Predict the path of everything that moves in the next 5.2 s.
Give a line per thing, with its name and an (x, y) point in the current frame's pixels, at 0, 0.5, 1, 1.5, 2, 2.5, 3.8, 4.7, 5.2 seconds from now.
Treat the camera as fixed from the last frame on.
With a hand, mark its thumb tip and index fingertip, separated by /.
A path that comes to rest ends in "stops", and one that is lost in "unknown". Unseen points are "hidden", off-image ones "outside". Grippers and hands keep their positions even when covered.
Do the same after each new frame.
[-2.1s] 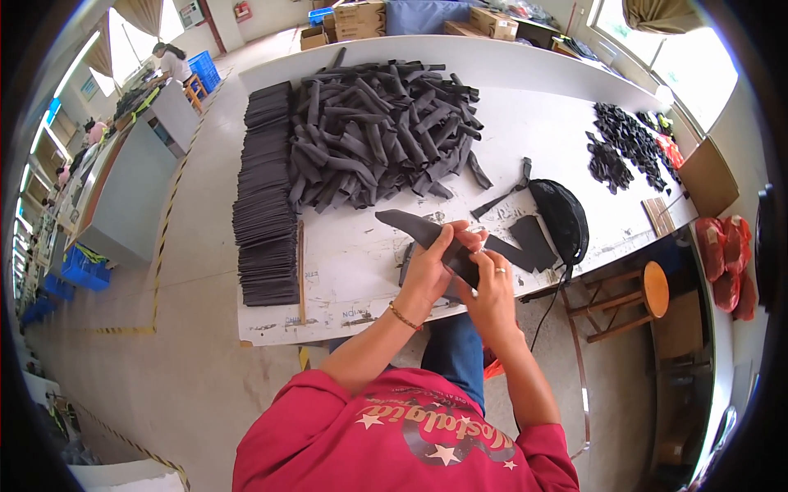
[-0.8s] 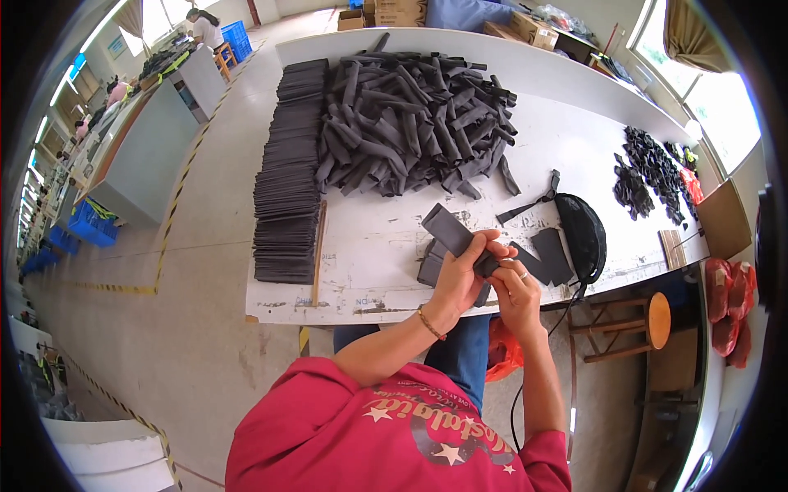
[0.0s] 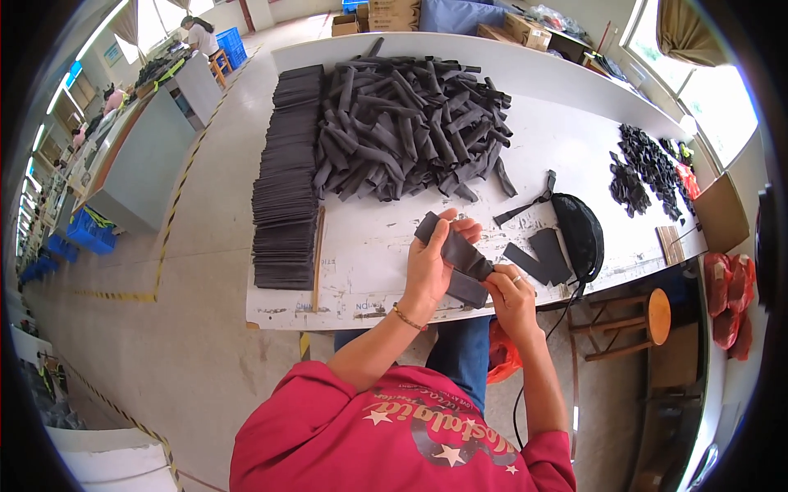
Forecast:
dark gray fabric sleeve: (453, 246) (453, 248) (447, 248) (458, 258) (460, 263) stops
dark gray fabric sleeve: hidden hidden hidden hidden hidden hidden (452, 210) (451, 230) (458, 233)
flat black insert strip: (527, 262) (527, 262) (527, 262) (527, 262) (527, 262) (521, 260) (505, 266) (515, 269) (521, 270)
left hand: (443, 221)/(456, 212) (439, 220)/(455, 217) (426, 215)/(442, 210) (423, 221)/(431, 218) (429, 190)/(428, 187) (448, 187)/(439, 183) (456, 214)/(459, 217) (457, 226)/(464, 228) (470, 235)/(473, 222)
right hand: (487, 284)/(491, 278) (483, 275)/(489, 271) (483, 258)/(480, 261) (491, 268)/(497, 267) (491, 269)/(495, 268) (518, 276)/(521, 264) (483, 275)/(498, 252) (488, 273)/(495, 257) (482, 270)/(495, 247)

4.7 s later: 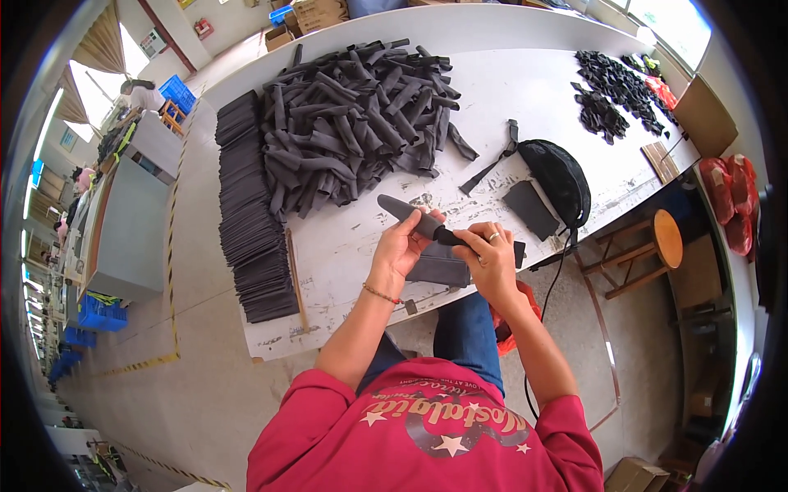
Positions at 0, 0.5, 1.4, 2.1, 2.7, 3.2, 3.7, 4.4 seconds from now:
dark gray fabric sleeve: (411, 216) (412, 221) (405, 233) (406, 227) (403, 227) (399, 225) (394, 234) (411, 234)
left hand: (416, 210)/(425, 210) (425, 219)/(427, 204) (427, 222)/(443, 215) (417, 214)/(431, 203) (410, 214)/(427, 203) (396, 210)/(415, 198) (365, 219)/(376, 210) (374, 216)/(377, 219)
right hand: (458, 252)/(460, 233) (449, 251)/(455, 225) (455, 264)/(457, 248) (450, 252)/(453, 246) (444, 251)/(446, 246) (441, 239)/(444, 240) (439, 238)/(445, 233) (438, 243)/(444, 232)

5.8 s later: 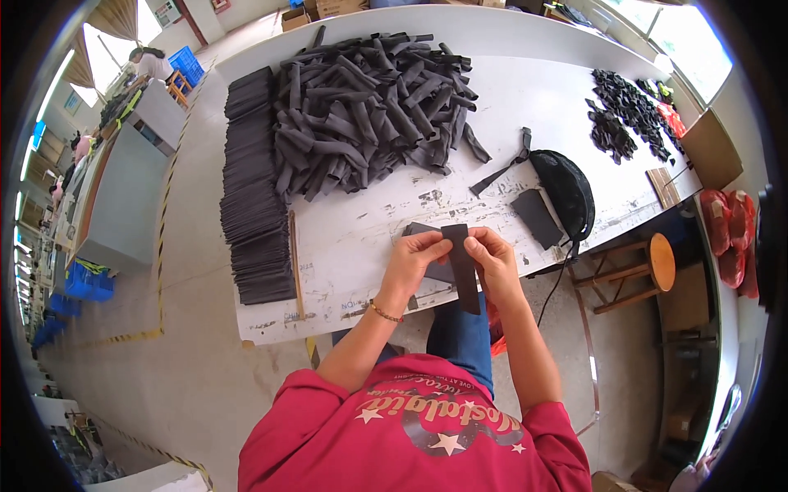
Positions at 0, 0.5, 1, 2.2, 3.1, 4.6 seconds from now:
dark gray fabric sleeve: (462, 267) (452, 269) (449, 278) (454, 269) (457, 258) (439, 240)
left hand: (447, 242)/(448, 240) (445, 242)/(441, 241) (441, 241)/(442, 239) (442, 252)/(444, 258) (446, 259)/(451, 264) (335, 152)/(337, 153)
right hand: (469, 239)/(462, 235) (464, 247)/(461, 245) (463, 252)/(458, 252) (465, 256)/(459, 256) (472, 250)/(468, 249) (525, 235)/(530, 221)

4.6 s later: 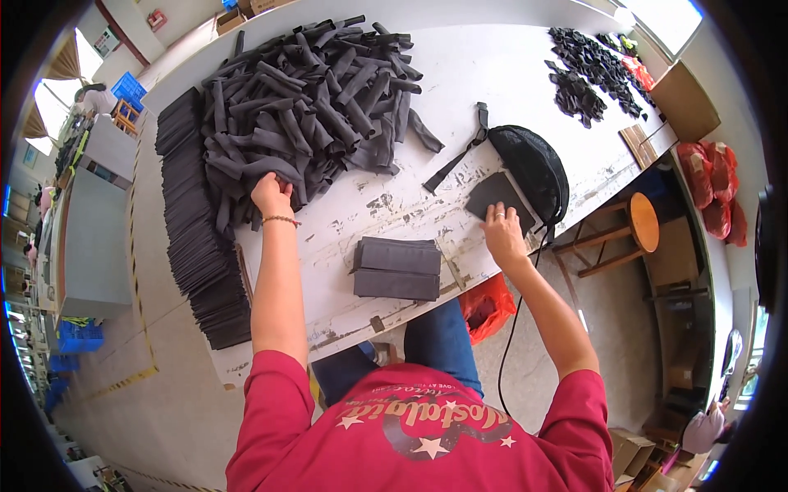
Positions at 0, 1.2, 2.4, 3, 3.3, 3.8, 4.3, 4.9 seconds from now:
dark gray fabric sleeve: hidden (348, 199) (344, 203) (367, 217) (363, 218) (354, 234) (361, 239) (371, 231)
flat black insert strip: (492, 207) (482, 230) (421, 261) (449, 247) (454, 250) hidden hidden hidden
left hand: (272, 170)/(274, 170) (260, 203)/(259, 208) (336, 205)/(342, 204) (366, 227)/(376, 215) (377, 236)/(368, 208) (385, 238)/(403, 233) stops
right hand: (493, 224)/(497, 208) (482, 240)/(482, 236) (419, 277)/(419, 248) (422, 256)/(414, 236) (416, 258)/(409, 229) (403, 278)/(402, 262) (414, 282)/(417, 267) (415, 275)/(418, 272)

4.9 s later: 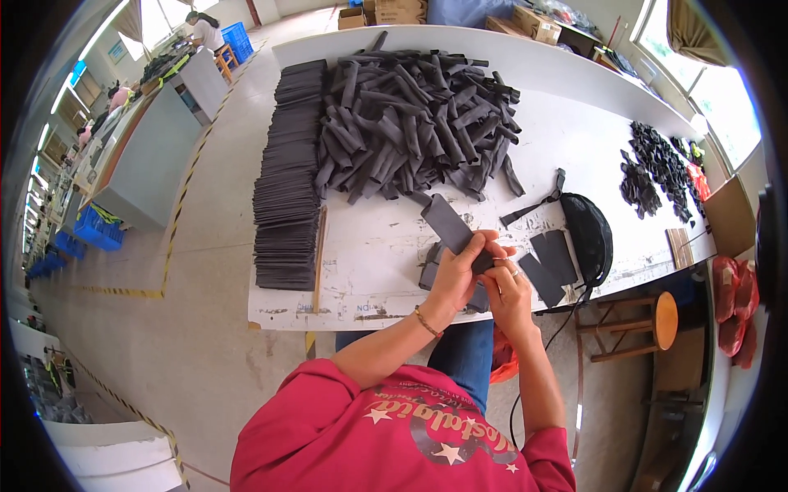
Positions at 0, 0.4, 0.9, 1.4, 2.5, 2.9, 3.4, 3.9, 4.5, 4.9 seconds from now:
dark gray fabric sleeve: (457, 234) (466, 231) (457, 259) (468, 274) (446, 267) (413, 236) (413, 226) (415, 233) (415, 232) (399, 228)
left hand: (478, 234)/(494, 236) (468, 246)/(473, 251) (446, 269)/(443, 275) (456, 281)/(452, 289) (448, 286)/(449, 296) (433, 246)/(444, 255) (431, 226)/(446, 228) (433, 233)/(449, 234) (433, 231)/(449, 233) (419, 220)/(442, 215)
right hand: (484, 277)/(489, 274) (501, 267)/(511, 247) (555, 254)/(556, 240) (512, 273)/(508, 270) (497, 265)/(501, 246) (494, 251)/(503, 243) (438, 282)/(444, 267) (446, 280)/(447, 275) (447, 278)/(449, 273) (444, 259)/(445, 260)

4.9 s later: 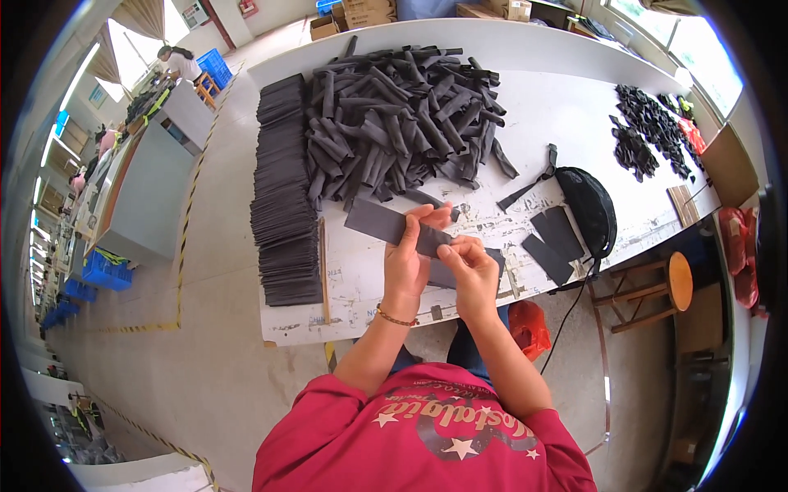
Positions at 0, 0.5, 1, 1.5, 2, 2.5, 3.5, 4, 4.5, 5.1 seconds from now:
dark gray fabric sleeve: (398, 229) (379, 223) (413, 230) (444, 230) (453, 245) (468, 270) (463, 278) (481, 255) (471, 258) (471, 258)
dark gray fabric sleeve: (430, 200) (430, 200) (430, 200) (430, 200) (430, 200) (430, 200) (430, 200) (430, 200) (434, 201) (445, 220)
flat black insert strip: (547, 260) (547, 260) (547, 260) (547, 260) (547, 260) (547, 260) (547, 260) (547, 260) (542, 252) (549, 240)
left hand: (415, 219)/(437, 210) (389, 211)/(412, 200) (420, 217)/(442, 208) (427, 228)/(433, 230) (426, 230)/(429, 231) (449, 244)/(451, 247) (450, 263)/(454, 263) (450, 240)/(440, 245) (431, 199)/(430, 206) (441, 213)/(441, 211)
right hand: (446, 253)/(447, 254) (489, 239)/(483, 237) (453, 261)/(457, 250) (488, 253)/(485, 245) (479, 263)/(475, 261) (474, 244)/(472, 246) (469, 257)/(465, 257) (503, 260)/(505, 254) (537, 261)/(543, 253) (541, 248)/(550, 239)

